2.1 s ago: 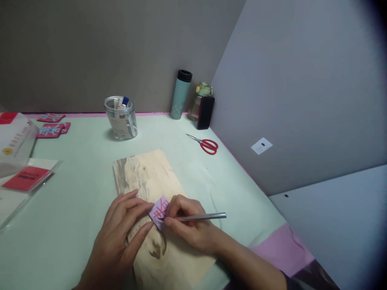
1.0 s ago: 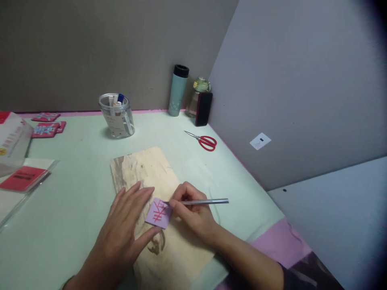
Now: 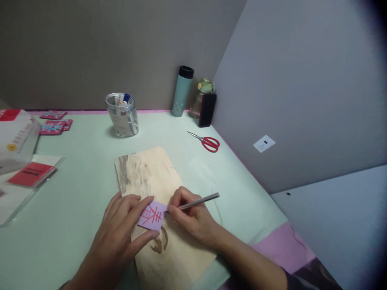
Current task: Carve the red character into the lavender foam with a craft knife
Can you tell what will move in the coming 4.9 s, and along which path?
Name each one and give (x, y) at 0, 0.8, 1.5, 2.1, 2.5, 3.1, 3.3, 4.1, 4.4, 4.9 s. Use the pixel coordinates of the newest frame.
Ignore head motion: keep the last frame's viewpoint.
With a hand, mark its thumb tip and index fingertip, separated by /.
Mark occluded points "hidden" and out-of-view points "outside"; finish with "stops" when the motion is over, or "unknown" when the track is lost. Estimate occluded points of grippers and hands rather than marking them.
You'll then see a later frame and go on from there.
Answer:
silver craft knife: (192, 204) (189, 208) (189, 210) (189, 210) (189, 210) (190, 212) (190, 212) (190, 213) (190, 212) (190, 208)
left hand: (155, 230)/(152, 200) (154, 225)/(151, 200) (152, 226)/(151, 201) (153, 226)/(150, 201) (153, 227)/(150, 201) (152, 227)/(149, 201) (152, 227)/(150, 201) (158, 227)/(148, 209) stops

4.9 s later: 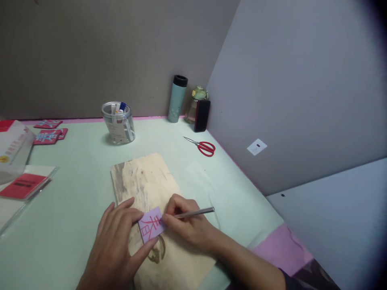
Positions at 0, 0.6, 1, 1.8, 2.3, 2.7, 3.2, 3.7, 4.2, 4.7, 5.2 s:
lavender foam square with red character: (152, 225) (153, 226) (152, 225) (147, 233) (148, 234) (148, 226) (147, 228) (149, 225) (159, 226) (162, 221) (161, 220)
silver craft knife: (187, 214) (191, 210) (189, 212) (191, 206) (194, 203) (195, 202) (195, 202) (192, 195) (194, 201) (191, 258) (185, 258)
left hand: (155, 236)/(145, 218) (156, 238)/(145, 218) (154, 236)/(145, 217) (157, 242)/(149, 211) (142, 242)/(146, 212) (142, 233)/(143, 206) (148, 241)/(130, 229) (148, 237)/(150, 208) (148, 238)/(144, 221) (154, 235)/(150, 221) (152, 234)/(150, 222)
right hand: (163, 218)/(173, 222) (167, 215)/(176, 217) (166, 216)/(174, 219) (167, 209)/(176, 211) (168, 206)/(172, 208) (170, 204)/(172, 204) (170, 201)/(172, 204) (173, 197)/(173, 202) (172, 205)/(177, 208) (165, 242)/(162, 247) (162, 239)/(161, 245)

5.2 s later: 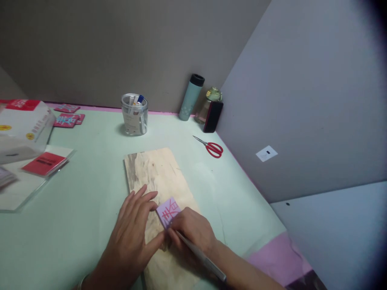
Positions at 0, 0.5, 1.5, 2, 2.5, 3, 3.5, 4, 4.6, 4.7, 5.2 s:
silver craft knife: (193, 249) (192, 246) (190, 252) (193, 245) (197, 236) (196, 236) (194, 239) (195, 237) (197, 232) (198, 231) (198, 222)
left hand: (160, 224)/(159, 212) (161, 224)/(159, 212) (161, 224)/(159, 211) (162, 224)/(159, 211) (163, 224)/(159, 210) (164, 223)/(159, 211) (163, 224)/(159, 211) (163, 223)/(158, 211) (163, 224)/(158, 212) (163, 224)/(157, 216) (157, 224)/(155, 233)
right hand: (172, 229)/(170, 234) (172, 228)/(170, 236) (172, 229)/(171, 238) (174, 227)/(174, 236) (177, 225)/(176, 235) (175, 225)/(174, 234) (175, 225)/(174, 235) (176, 226)/(175, 236) (177, 225)/(179, 236) (177, 225)/(179, 236) (177, 219)/(181, 230)

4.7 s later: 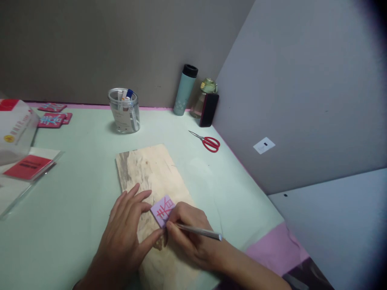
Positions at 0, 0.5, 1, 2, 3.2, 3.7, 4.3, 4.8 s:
lavender foam square with red character: (163, 210) (157, 211) (156, 219) stops
silver craft knife: (192, 229) (193, 220) (194, 220) (196, 221) (197, 217) (196, 217) (199, 213) (201, 213)
left hand: (158, 223)/(151, 215) (151, 223)/(149, 233) (160, 231)/(158, 204) (158, 233)/(156, 203) (160, 234)/(152, 198) (162, 232)/(154, 200) (159, 232)/(152, 199) (149, 227)/(152, 200)
right hand: (171, 224)/(173, 235) (170, 217)/(175, 229) (172, 217)/(177, 229) (174, 221)/(179, 226) (176, 219)/(182, 225) (175, 217)/(181, 222) (176, 213)/(183, 219) (178, 212)/(184, 217)

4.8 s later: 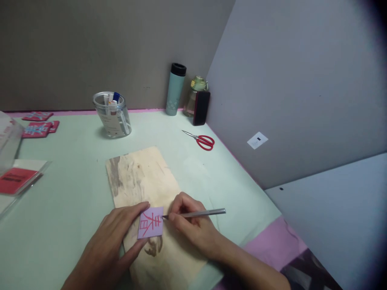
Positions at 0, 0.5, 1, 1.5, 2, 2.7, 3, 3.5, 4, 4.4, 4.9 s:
lavender foam square with red character: (151, 222) (150, 218) (149, 219) (149, 219) (149, 218) (149, 219) (150, 219) (149, 225) (150, 227) (150, 227) (152, 232)
silver craft knife: (193, 214) (191, 222) (192, 220) (190, 222) (190, 228) (188, 246) (189, 236) (190, 228) (191, 228) (191, 227) (191, 223)
left hand: (143, 233)/(145, 205) (145, 229)/(150, 200) (143, 230)/(148, 202) (143, 230)/(149, 202) (144, 230)/(152, 204) (143, 231)/(151, 204) (146, 230)/(150, 205) (150, 242)/(145, 209) (156, 243)/(150, 207) (156, 242)/(151, 207) (157, 248)/(154, 212)
right hand: (170, 216)/(177, 220) (168, 224)/(174, 227) (168, 223)/(175, 227) (167, 224)/(173, 228) (167, 227)/(172, 231) (168, 230)/(172, 240) (168, 226)/(174, 234) (169, 224)/(173, 231) (168, 223)/(174, 230) (169, 225)/(175, 230) (167, 222)/(173, 229)

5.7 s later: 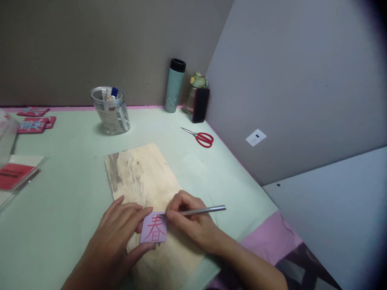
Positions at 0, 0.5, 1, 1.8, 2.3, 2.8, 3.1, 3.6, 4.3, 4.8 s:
lavender foam square with red character: (154, 228) (158, 225) (155, 218) (155, 219) (155, 220) (154, 220) (157, 225) (159, 227) (162, 226) (154, 223)
silver craft knife: (193, 211) (194, 210) (196, 207) (194, 215) (195, 218) (194, 217) (195, 216) (194, 215) (196, 211) (196, 203)
left hand: (156, 242)/(152, 211) (161, 231)/(155, 211) (152, 228)/(155, 203) (155, 228)/(153, 205) (155, 228)/(154, 205) (158, 232)/(153, 206) (159, 241)/(153, 209) (162, 240)/(151, 219) (158, 241)/(153, 221) (144, 232)/(153, 208)
right hand: (166, 214)/(175, 218) (169, 212)/(175, 214) (173, 208)/(178, 211) (171, 213)/(179, 218) (173, 215)/(181, 220) (172, 215)/(179, 220) (169, 212)/(177, 220) (168, 212)/(176, 219) (169, 211)/(178, 216) (170, 204)/(178, 208)

